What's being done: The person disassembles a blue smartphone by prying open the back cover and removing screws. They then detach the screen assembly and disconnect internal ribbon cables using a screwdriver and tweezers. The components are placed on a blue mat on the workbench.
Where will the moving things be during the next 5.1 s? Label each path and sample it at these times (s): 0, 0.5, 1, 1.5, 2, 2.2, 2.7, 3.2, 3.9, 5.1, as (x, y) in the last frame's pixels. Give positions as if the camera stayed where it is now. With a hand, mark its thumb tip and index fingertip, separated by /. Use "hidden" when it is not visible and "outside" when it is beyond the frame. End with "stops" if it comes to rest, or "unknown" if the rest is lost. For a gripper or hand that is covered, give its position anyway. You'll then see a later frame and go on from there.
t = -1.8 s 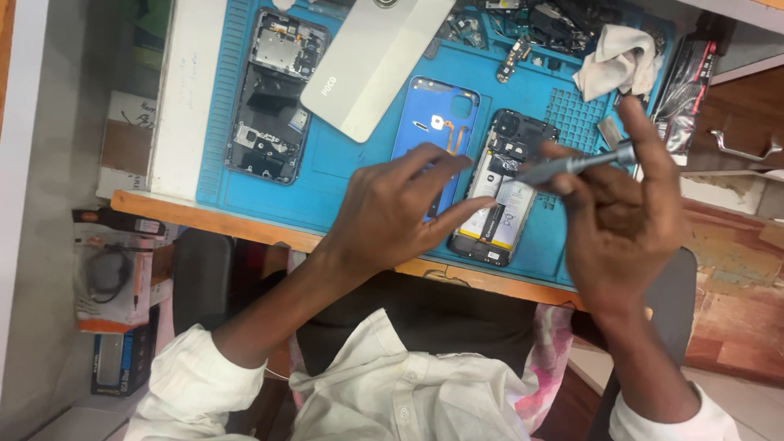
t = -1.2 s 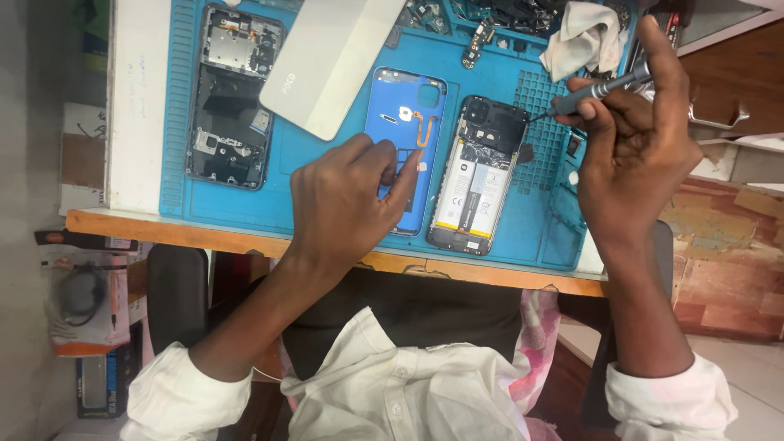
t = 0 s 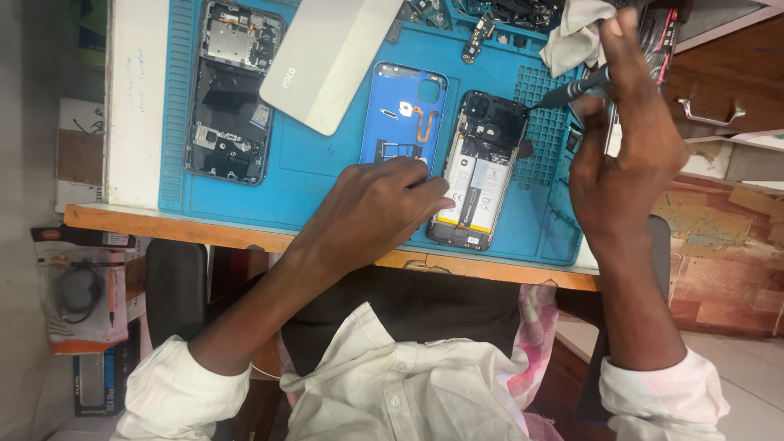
grey precision screwdriver: (582, 86) (552, 97) (573, 90) (583, 77) (577, 76) (575, 76) (591, 70) (565, 67) (548, 76) (539, 95)
left hand: (446, 208)/(429, 196) (447, 161)/(441, 150) (435, 159)/(422, 153) (425, 151)/(395, 164) (452, 208)/(455, 167) (449, 202)/(451, 166) (434, 155)/(420, 153) (426, 146)/(395, 169) (446, 200)/(444, 176) (437, 163)/(432, 146)
right hand: (587, 98)/(609, 38) (540, 105)/(600, 36) (564, 86)/(624, 27) (577, 76)/(616, 29) (613, 92)/(611, 24) (570, 85)/(610, 29) (577, 76)/(653, 26) (549, 77)/(608, 21) (557, 95)/(575, 21) (537, 106)/(592, 32)

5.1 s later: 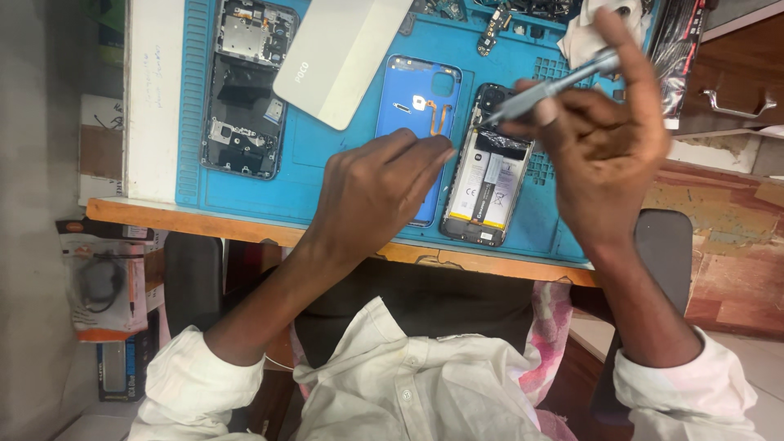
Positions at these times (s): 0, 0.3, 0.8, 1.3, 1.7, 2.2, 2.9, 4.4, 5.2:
grey precision screwdriver: (554, 88) (576, 74) (538, 105) (560, 86) (544, 88) (542, 61) (540, 54) (576, 86) (571, 95)
black plastic motherboard cover: (500, 110) (500, 110) (500, 110) (500, 110) (500, 110) (500, 110) (500, 110) (507, 115) (448, 132)
left hand: (447, 158)/(443, 141) (425, 143)/(408, 156) (429, 149)/(405, 162) (440, 153)/(422, 155) (440, 147)/(419, 157) (427, 147)/(398, 166) (427, 143)/(405, 158) (442, 156)/(421, 145) (410, 149)/(416, 128)
right hand: (552, 100)/(610, 22) (568, 91)/(628, 33) (579, 105)/(549, 61) (549, 94)/(596, 32) (516, 99)/(592, 29) (531, 70)/(580, 5) (523, 68)/(566, 8) (526, 158)/(533, 118) (509, 154)/(506, 118)

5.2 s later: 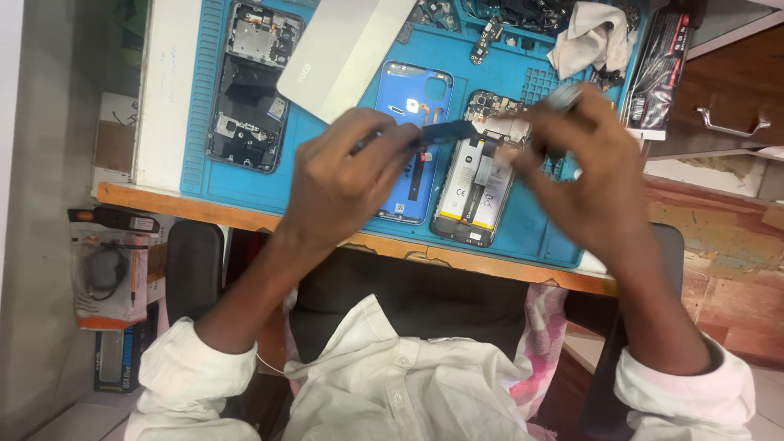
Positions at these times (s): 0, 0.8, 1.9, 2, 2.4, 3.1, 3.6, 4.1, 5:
grey precision screwdriver: (562, 100) (562, 98) (543, 112) stops
opened smartphone with exposed battery: (480, 169) (480, 169) (496, 184) (498, 187) (504, 191) (512, 197) (515, 201) (517, 199) (508, 190)
black plastic motherboard cover: (443, 132) (398, 107) (394, 118) stops
left hand: (407, 148)/(412, 126) (377, 115)/(360, 81) (475, 204)/(475, 127) (476, 211)/(475, 137) (476, 215)/(479, 147) (472, 234)/(483, 191) (466, 278)/(475, 224) (467, 273)/(477, 225) (466, 260)/(476, 219)
right hand: (502, 154)/(498, 120) (550, 112)/(564, 95) (526, 176)/(568, 127) (529, 185)/(572, 135) (536, 187)/(577, 154) (554, 227)/(572, 224) (547, 256)/(558, 258) (558, 281)/(550, 264) (551, 202)/(570, 178)

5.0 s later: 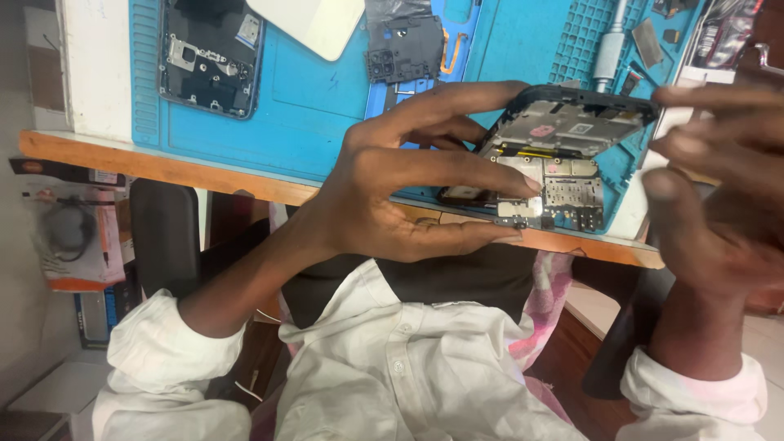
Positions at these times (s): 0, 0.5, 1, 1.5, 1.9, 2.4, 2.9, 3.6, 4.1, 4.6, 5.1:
opened smartphone with exposed battery: (554, 147) (560, 151) (545, 140) (548, 138) (539, 133) (547, 137) (549, 138) (547, 139) (547, 140) (545, 136) (549, 133)
metal tweezers: hidden hidden (678, 166) (670, 187) (741, 72) (629, 100) (612, 124) (619, 131) (598, 104) (701, 108) (751, 110)
left hand: (497, 237)/(519, 186) (507, 231)/(529, 184) (503, 218)/(518, 163) (503, 218)/(512, 168) (498, 213)/(504, 165) (503, 213)/(513, 161) (505, 217)/(520, 167) (493, 222)/(507, 183) (499, 220)/(512, 177) (496, 217)/(510, 165) (502, 201)/(513, 147)
right hand: (606, 165)/(643, 135) (715, 82)/(722, 59) (681, 84)/(699, 65) (668, 124)/(677, 112) (750, 105)/(724, 110) (642, 141)/(663, 104) (617, 143)/(635, 109) (619, 147)/(631, 115) (623, 127)/(635, 111) (780, 113)/(758, 110) outside/(755, 100)

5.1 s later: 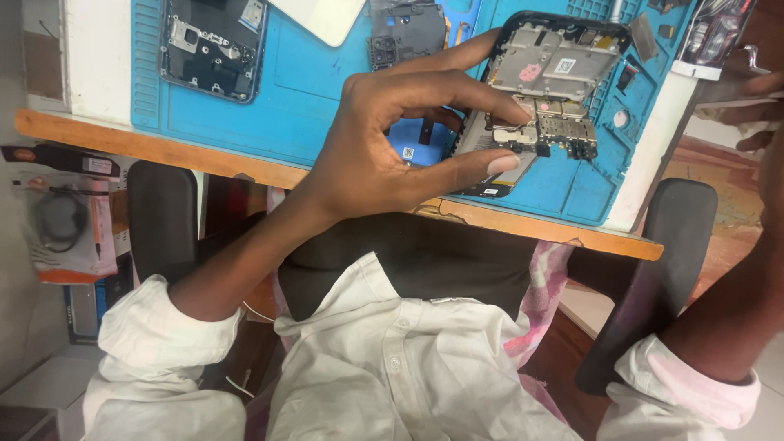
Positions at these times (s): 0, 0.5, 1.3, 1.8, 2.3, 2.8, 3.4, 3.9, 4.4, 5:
opened smartphone with exposed battery: (539, 104) (528, 103) (530, 105) (532, 109) (535, 118) (529, 101) (520, 111) (515, 109) (529, 118) (533, 125)
metal tweezers: (735, 104) (711, 112) (668, 127) (651, 119) (657, 123) (661, 114) (657, 121) (650, 128) stops
left hand: (496, 172)/(505, 119) (495, 149)/(502, 107) (490, 151)/(501, 102) (491, 183)/(501, 128) (485, 199)/(499, 145) (489, 163)/(490, 113) (486, 156)/(484, 112) (487, 154)/(484, 112) (485, 192)/(488, 135) (483, 202)/(495, 153)
right hand: (771, 86)/(739, 96) (761, 91)/(734, 95) (708, 70)/(720, 48) (671, 87)/(696, 47) (687, 83)/(697, 52) (690, 79)/(698, 50) (687, 90)/(702, 64) (680, 94)/(682, 67) (548, 185)/(567, 157) (547, 204)/(554, 177)

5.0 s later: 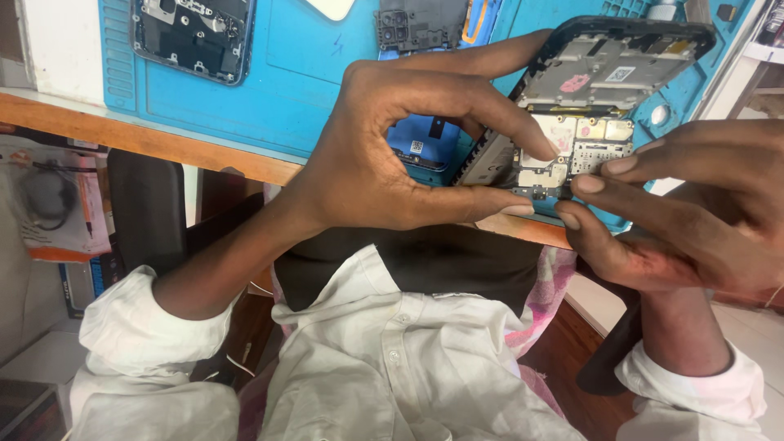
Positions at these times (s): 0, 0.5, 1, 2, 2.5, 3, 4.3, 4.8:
opened smartphone with exposed battery: (576, 113) (576, 114) (578, 111) (582, 111) (572, 115) (567, 97) outside outside
left hand: (510, 204)/(532, 147) (511, 209)/(528, 144) (509, 207)/(528, 142) (519, 208)/(528, 147) (505, 203)/(514, 150) (524, 168)/(532, 109) (651, 40)/outside (605, 62)/outside
right hand: (579, 204)/(592, 175) (558, 198)/(562, 188) (549, 200)/(572, 192) (664, 189)/(672, 169) (684, 184)/(691, 157) (722, 99)/(719, 70) outside outside

